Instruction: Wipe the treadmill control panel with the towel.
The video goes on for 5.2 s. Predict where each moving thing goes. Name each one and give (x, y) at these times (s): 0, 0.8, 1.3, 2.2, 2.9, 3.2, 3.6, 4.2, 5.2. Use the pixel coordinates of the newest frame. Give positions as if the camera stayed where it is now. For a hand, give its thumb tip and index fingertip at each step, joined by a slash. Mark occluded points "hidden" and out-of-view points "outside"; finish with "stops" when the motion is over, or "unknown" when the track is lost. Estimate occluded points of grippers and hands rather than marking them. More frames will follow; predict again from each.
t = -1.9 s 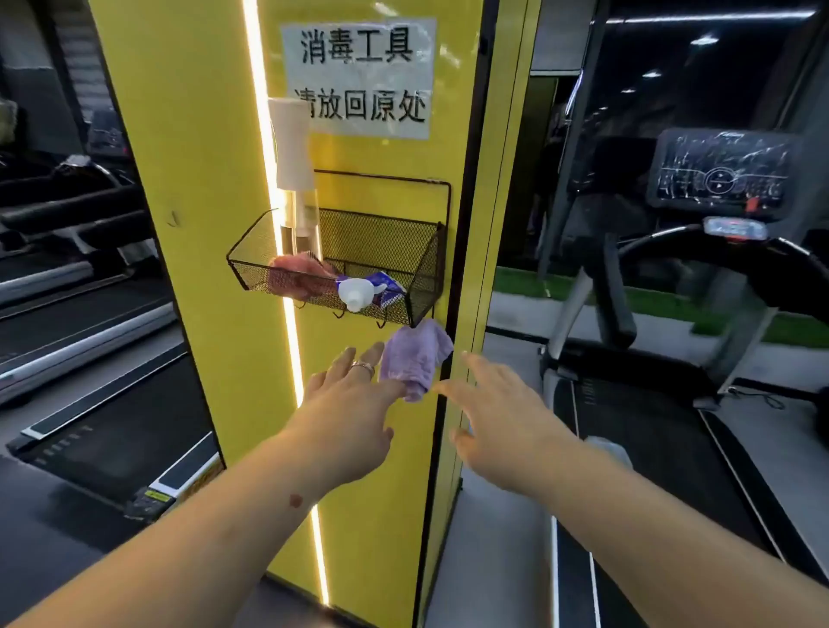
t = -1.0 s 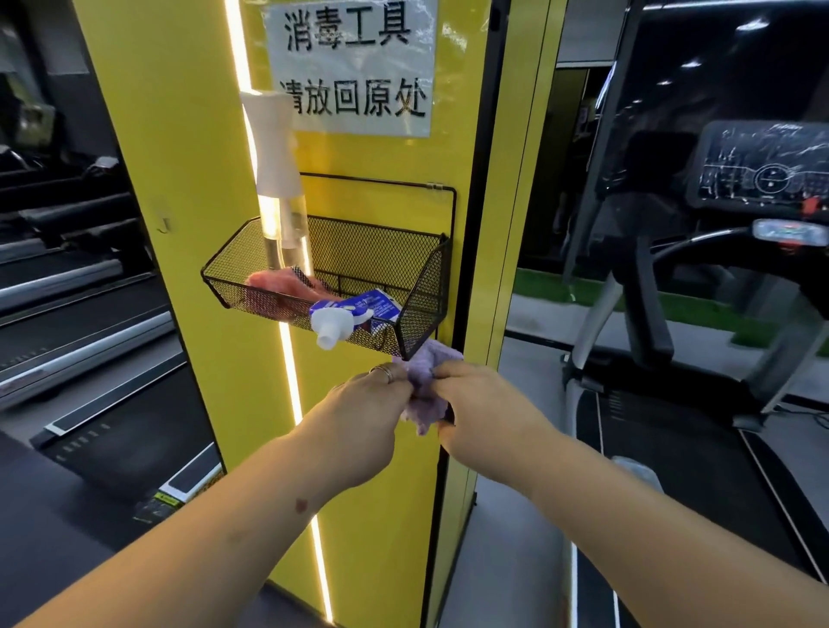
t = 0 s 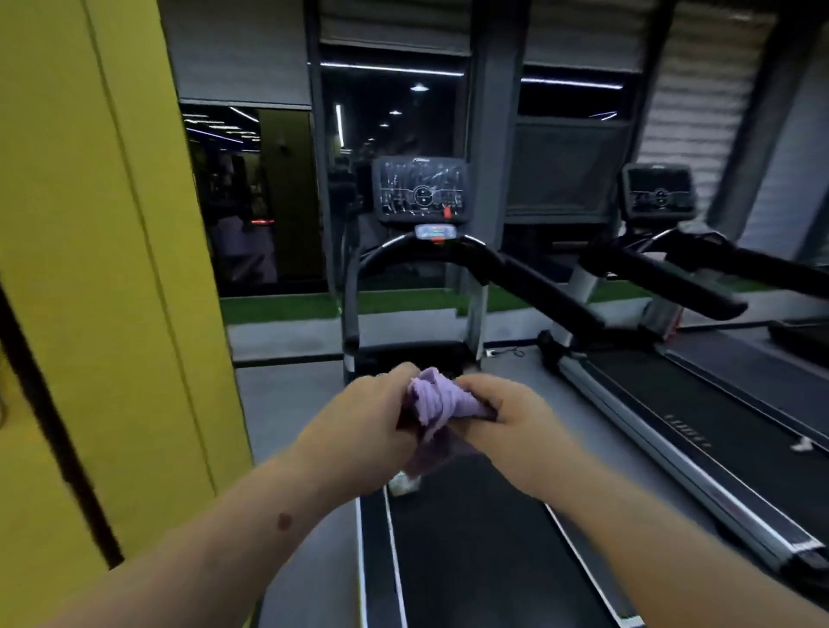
purple towel: (440, 408) (569, 347) (525, 291) (499, 206) (473, 199) (459, 206) (457, 213) (448, 214) (430, 222)
left hand: (427, 415)/(422, 404) (541, 339)/(560, 326) (516, 271)/(528, 275) (491, 206)/(498, 199) (463, 205)/(469, 196) (449, 208)/(454, 202) (433, 219)/(432, 210) (414, 237)/(406, 224) (413, 239)/(408, 238)
right hand: (454, 425)/(436, 412) (574, 328)/(572, 337) (549, 295)/(524, 278) (496, 210)/(494, 207) (472, 204)/(467, 199) (459, 209)/(454, 205) (457, 215)/(455, 210) (450, 216)/(445, 212) (434, 227)/(429, 228)

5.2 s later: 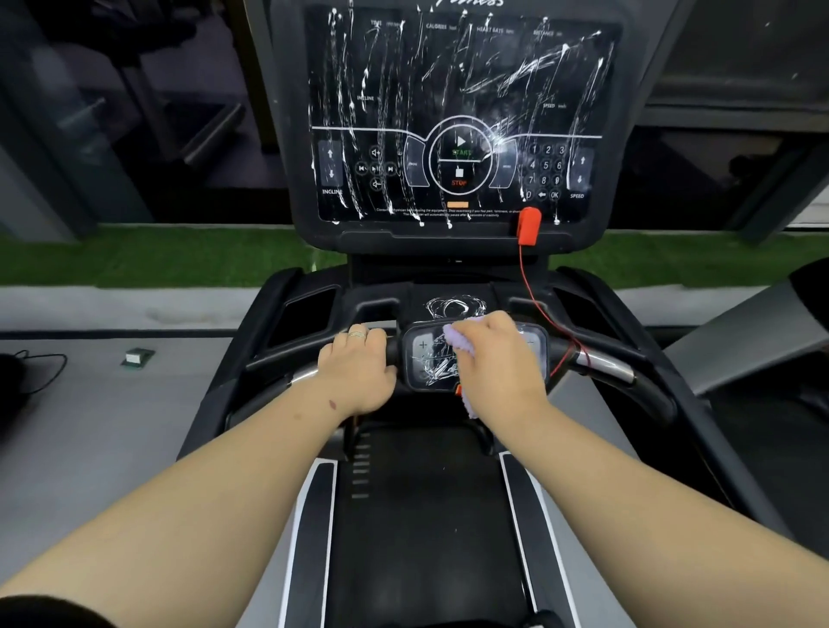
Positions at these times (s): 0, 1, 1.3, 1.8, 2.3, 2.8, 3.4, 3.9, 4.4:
purple towel: (459, 343) (442, 346) (439, 348) (441, 343) (434, 344) (433, 355) (435, 346) (451, 344) (435, 364)
left hand: (393, 363)/(379, 345) (395, 365)/(380, 345) (394, 364)/(380, 344) (394, 365)/(379, 344) (395, 364)/(380, 342) (395, 364)/(380, 342) (395, 364)/(379, 343) (394, 366)/(381, 344) (410, 349)/(388, 336)
right hand: (469, 348)/(450, 362) (465, 352)/(440, 359) (458, 355)/(432, 360) (463, 357)/(437, 356) (453, 351)/(424, 351) (451, 369)/(427, 372) (464, 360)/(431, 360) (474, 350)/(440, 351) (457, 380)/(430, 387)

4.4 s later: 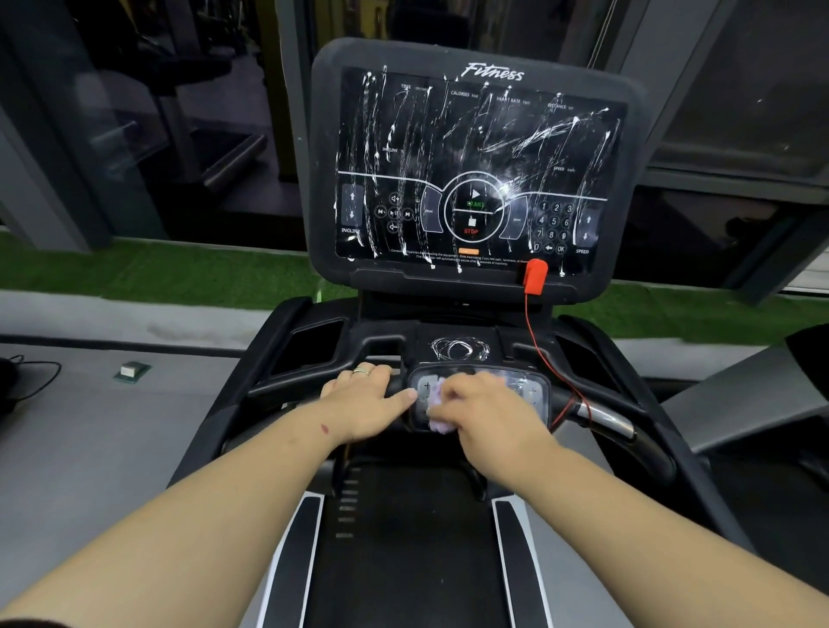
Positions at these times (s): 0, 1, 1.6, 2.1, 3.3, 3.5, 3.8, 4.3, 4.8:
purple towel: (439, 407) (431, 403) (431, 402) (453, 397) (440, 400) (447, 403) (457, 408) (489, 399) (511, 382)
right hand: (460, 425)/(432, 430) (455, 428)/(429, 429) (460, 418)/(431, 428) (478, 396)/(451, 412) (468, 422)/(437, 432) (476, 414)/(444, 420) (487, 416)/(457, 428) (513, 434)/(472, 421) (538, 409)/(500, 397)

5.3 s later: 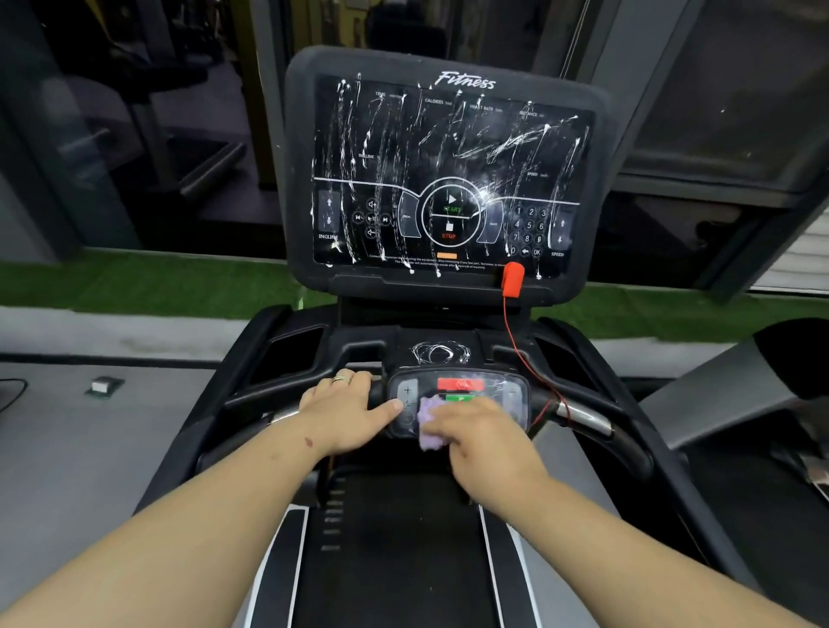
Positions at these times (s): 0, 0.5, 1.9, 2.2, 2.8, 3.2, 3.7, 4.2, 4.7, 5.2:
purple towel: (433, 423) (510, 380) (478, 385) (437, 399) (422, 421) (434, 424) (426, 392) (404, 429) (416, 400) (427, 418)
left hand: (399, 401)/(370, 383) (400, 401)/(370, 384) (400, 400)/(369, 383) (401, 398)/(370, 384) (386, 402)/(375, 376) (388, 401)/(376, 375) (379, 401)/(374, 375) (379, 401)/(375, 375) (380, 401)/(374, 377) (391, 398)/(373, 379)
right hand: (464, 437)/(430, 446) (537, 403)/(503, 388) (494, 410)/(491, 385) (466, 427)/(442, 401) (456, 430)/(432, 421) (463, 426)/(439, 428) (459, 408)/(434, 394) (430, 453)/(402, 442) (443, 419)/(416, 402) (460, 437)/(430, 422)

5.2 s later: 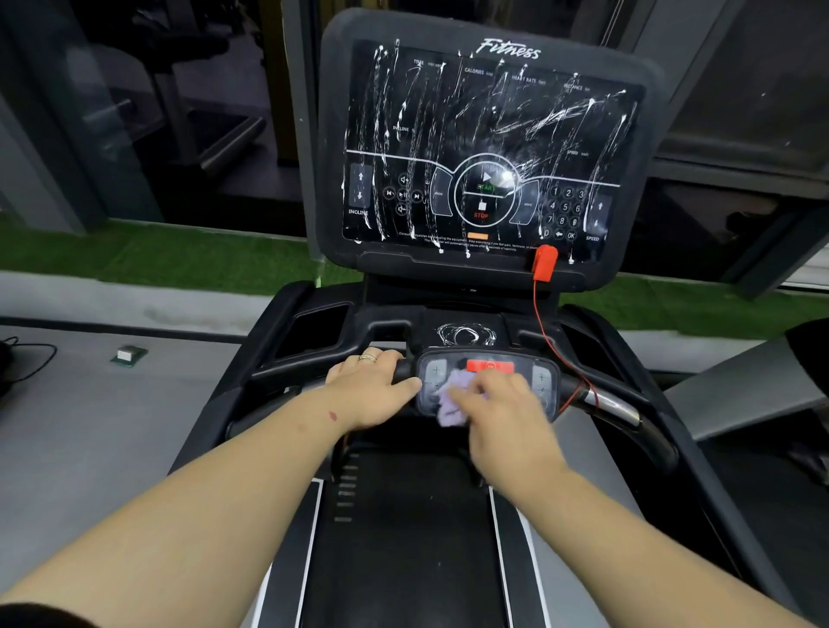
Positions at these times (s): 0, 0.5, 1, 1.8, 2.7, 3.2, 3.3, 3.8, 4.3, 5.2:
purple towel: (455, 399) (446, 421) (505, 383) (530, 394) (541, 386) (537, 409) (505, 415) (491, 418) (512, 414) (555, 400)
left hand: (418, 377)/(399, 358) (424, 381)/(398, 358) (438, 385)/(398, 326) (481, 394)/(499, 366) (486, 395)/(505, 360) (467, 397)/(493, 362) (459, 399)/(486, 363) (445, 403)/(470, 371) (449, 404)/(473, 366) (469, 410)/(486, 373)
right hand: (488, 419)/(458, 403) (476, 441)/(443, 425) (532, 400)/(502, 383) (556, 416)/(522, 396) (565, 405)/(536, 378) (558, 434)/(533, 418) (525, 437)/(499, 422) (510, 428)/(483, 418) (525, 427)/(500, 422) (572, 419)/(548, 400)

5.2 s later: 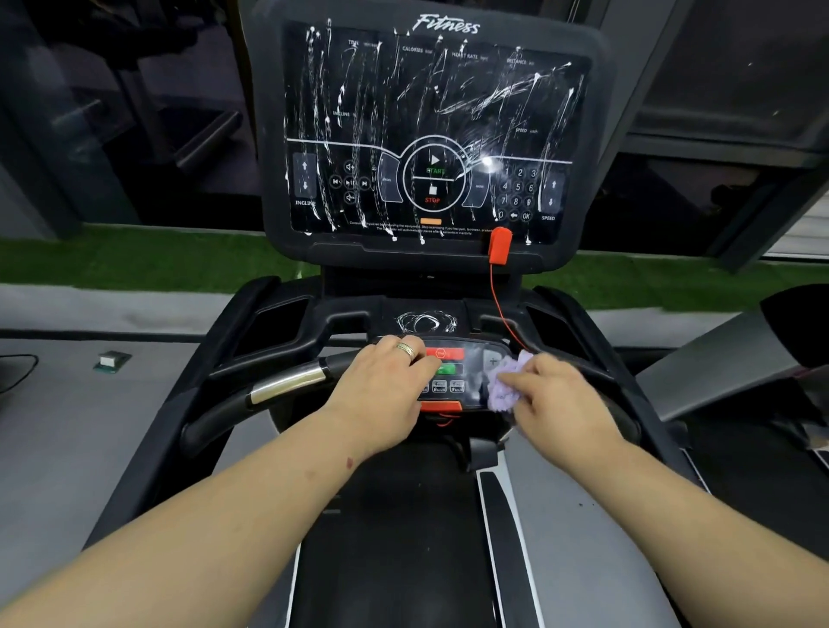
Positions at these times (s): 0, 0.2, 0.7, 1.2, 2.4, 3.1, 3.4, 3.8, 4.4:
purple towel: (506, 383) (506, 394) (510, 383) (507, 400) (433, 337) (371, 343) (395, 339) (393, 340) (404, 338)
left hand: (418, 398)/(435, 360) (417, 396)/(434, 362) (418, 394)/(439, 360) (421, 397)/(440, 359) (376, 379)/(350, 331) (374, 377)/(358, 351) stops
right hand: (523, 401)/(499, 383) (517, 408)/(493, 394) (528, 404)/(506, 385) (525, 413)/(499, 406) (459, 345)/(435, 321) (398, 341)/(371, 342) (412, 335)/(384, 335) (408, 333)/(381, 337) (423, 329)/(392, 331)

